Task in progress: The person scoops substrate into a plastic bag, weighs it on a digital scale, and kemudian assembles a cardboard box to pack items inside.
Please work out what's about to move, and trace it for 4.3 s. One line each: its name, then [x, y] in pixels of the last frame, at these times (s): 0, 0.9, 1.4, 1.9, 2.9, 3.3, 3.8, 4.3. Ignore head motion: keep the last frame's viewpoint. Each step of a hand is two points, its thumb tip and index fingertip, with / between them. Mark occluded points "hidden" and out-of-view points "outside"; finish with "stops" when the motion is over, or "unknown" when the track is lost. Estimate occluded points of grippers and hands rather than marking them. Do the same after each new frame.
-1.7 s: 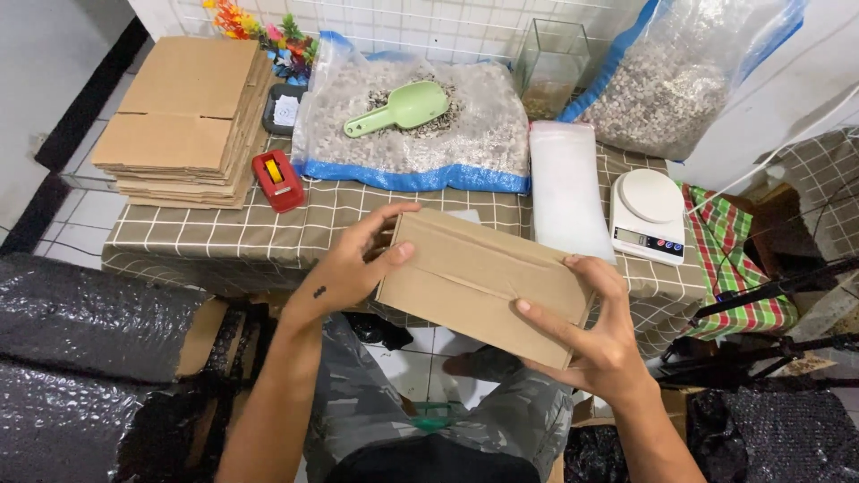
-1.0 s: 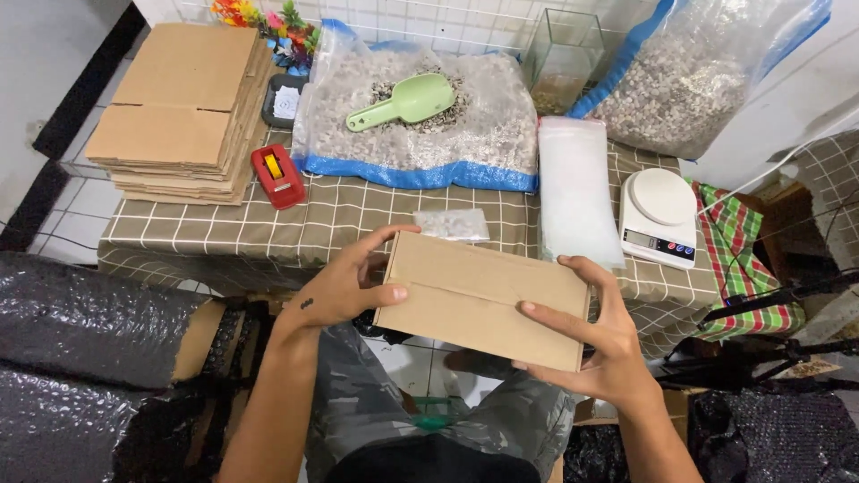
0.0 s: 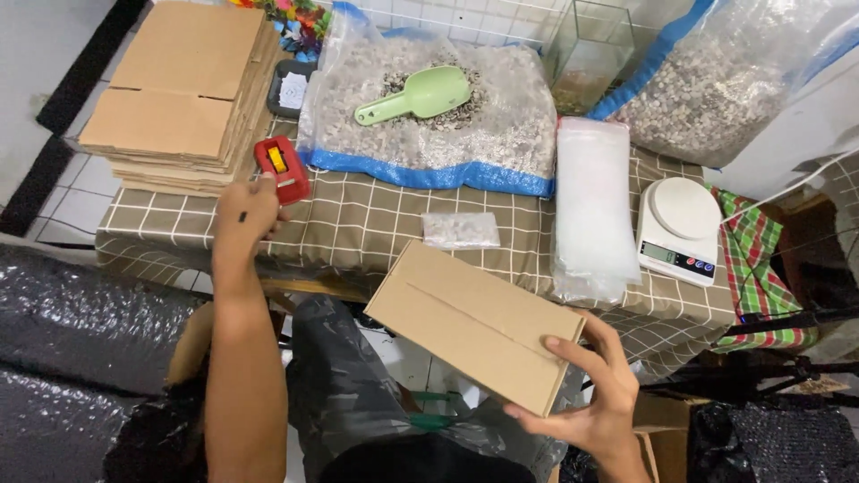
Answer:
small brown cardboard box: [474, 326] [471, 350] [468, 336] [468, 327] [500, 300] [497, 301] [471, 328] [453, 345]
piece of clear tape: hidden hidden hidden [304, 206] [529, 387] [534, 384] [531, 380] hidden
left hand: [268, 180]/[256, 169] [295, 185]/[293, 186] [296, 196]/[301, 196] [301, 206]/[305, 208] [534, 382]/[538, 333] [539, 385]/[511, 355] [534, 384]/[506, 352] [518, 418]/[502, 365]
right hand: [511, 407]/[555, 340] [501, 424]/[549, 362] [496, 412]/[541, 361] [494, 409]/[549, 356] [512, 402]/[552, 357] [513, 407]/[561, 365] [498, 411]/[543, 365] [488, 420]/[536, 355]

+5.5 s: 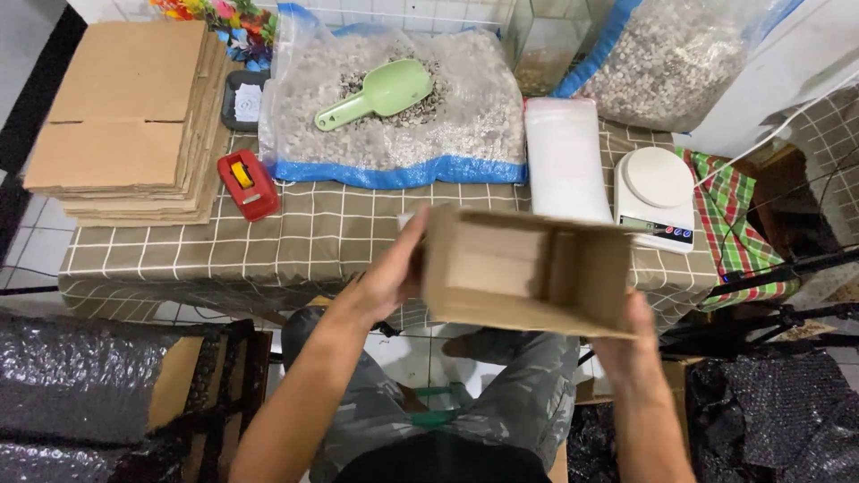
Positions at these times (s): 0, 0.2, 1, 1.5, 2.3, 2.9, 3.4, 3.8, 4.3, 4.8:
small brown cardboard box: [529, 271] [591, 244] [636, 244] [475, 187] [464, 190] [476, 191] stops
small clear packet of substrate: [405, 221] [405, 221] [452, 226] [365, 226] [358, 229] stops
black plastic bag: hidden hidden hidden hidden hidden hidden hidden [641, 472] [645, 477] outside
left hand: [422, 203]/[457, 221] [462, 183]/[492, 186] [445, 245]/[431, 221] [342, 241]/[341, 212] [399, 256]/[401, 208] [381, 280]/[370, 276] [595, 402]/[599, 401] [591, 407]/[575, 393] [596, 405]/[587, 398] [673, 424]/[636, 396]
right hand: [636, 290]/[590, 261] [709, 280]/[647, 224] [743, 285]/[683, 236] [564, 186]/[532, 194] [524, 202]/[546, 184] [606, 277]/[611, 227] [622, 452]/[622, 451] [642, 479]/outside outside outside

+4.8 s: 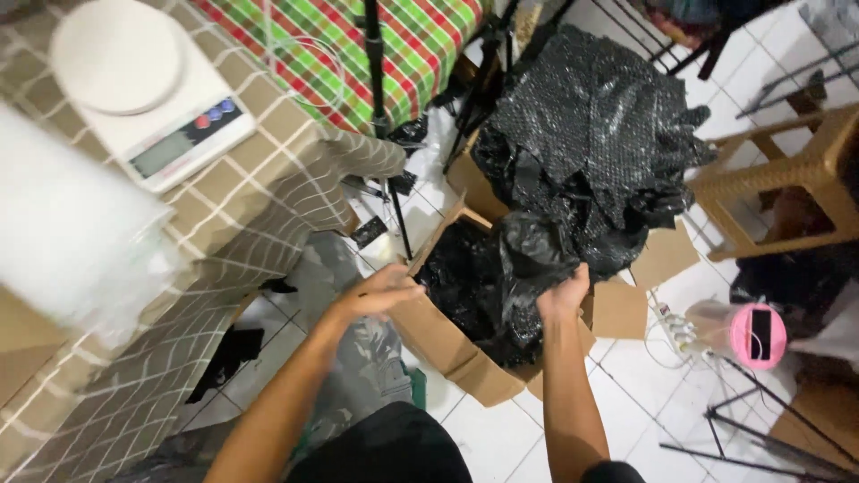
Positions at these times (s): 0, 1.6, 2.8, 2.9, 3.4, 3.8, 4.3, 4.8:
black plastic bag: [532, 266] outside [171, 420] [151, 478] outside outside outside outside
left hand: [428, 288]/[407, 270] outside outside outside outside outside outside outside
right hand: [574, 254]/[560, 248] outside [264, 424]/[253, 433] [240, 467]/[230, 472] outside outside outside outside

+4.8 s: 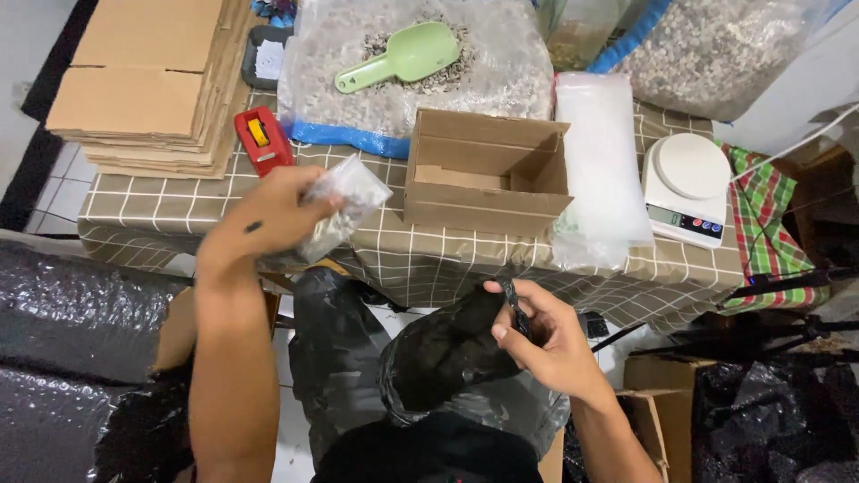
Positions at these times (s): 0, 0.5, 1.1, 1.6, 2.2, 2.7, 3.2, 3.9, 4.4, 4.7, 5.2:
small clear packet of substrate: [342, 204] [488, 325] hidden hidden hidden hidden hidden hidden hidden hidden hidden
black plastic bag: [450, 352] [499, 342] [432, 288] [370, 220] [310, 135] [327, 130] [331, 168] [505, 90] [505, 153] [485, 173] [487, 182]
left hand: [342, 203]/[342, 212] [474, 321]/[474, 326] [472, 284]/[476, 265] [331, 173]/[243, 190] [248, 119]/[229, 128] [252, 15]/[235, 37] [320, 143]/[309, 138] [473, 23]/[445, 22] [485, 118]/[454, 139] [455, 163]/[432, 174] [469, 207]/[466, 186]
right hand: [499, 326]/[494, 289] [554, 374]/[528, 279] [484, 471]/[448, 327] [418, 128]/[409, 20] [357, 100]/[360, 33] [381, 120]/[413, 45] [357, 184]/[335, 107] outside/[487, 17] [478, 89]/[493, 127] [467, 154]/[491, 177] [495, 166]/[504, 164]

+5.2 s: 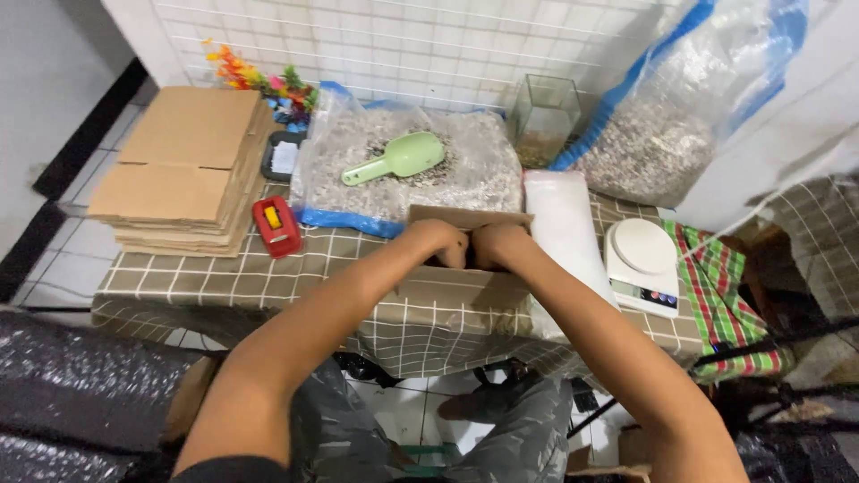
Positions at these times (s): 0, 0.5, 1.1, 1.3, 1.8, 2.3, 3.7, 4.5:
black plastic bag: [470, 258] [443, 258] [457, 268] stops
small purple artificial plant with blue base: hidden hidden hidden hidden hidden [478, 266] [460, 257] [460, 257]
left hand: [455, 280]/[451, 261] [375, 138]/[394, 135] [280, 119]/[288, 125] [282, 110]/[289, 111] [312, 103]/[299, 81] [464, 257]/[444, 247] [277, 159]/[284, 161] [275, 159]/[276, 152]
right hand: [476, 244]/[485, 242] [463, 275]/[452, 261] [565, 276]/[547, 272] [565, 286]/[548, 280] [539, 258]/[531, 247] [515, 299]/[537, 259] [516, 287]/[512, 257] [514, 287]/[504, 265]

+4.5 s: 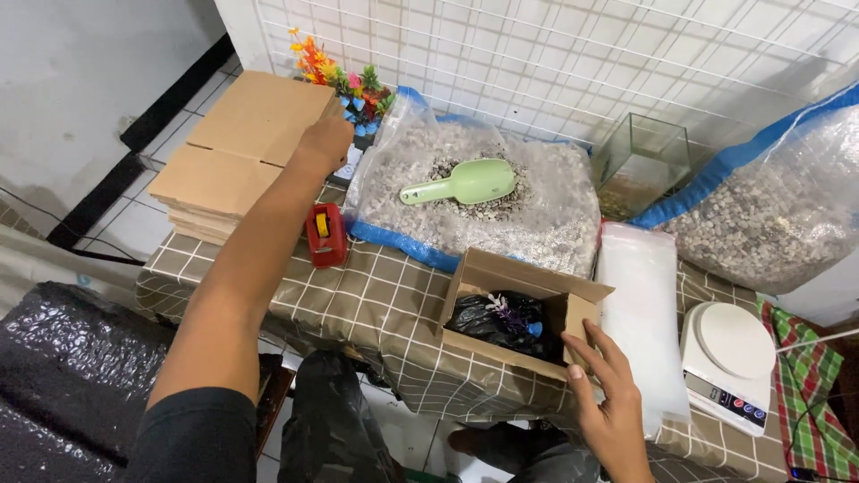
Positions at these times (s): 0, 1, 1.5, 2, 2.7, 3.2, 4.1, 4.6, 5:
left hand: [337, 155]/[340, 148] [335, 144]/[344, 142] [359, 143]/[345, 128] [338, 138]/[332, 117] [515, 308]/[510, 310] [495, 359]/[492, 287] [470, 316]/[478, 292] [460, 285]/[467, 284] [456, 289]/[464, 288]
right hand: [573, 365]/[565, 334] [573, 363]/[561, 334] [572, 361]/[560, 334] [572, 360]/[561, 332] [559, 383]/[579, 329] [570, 336]/[622, 304] [555, 338]/[561, 314] [544, 343]/[559, 311] [544, 343]/[559, 311]

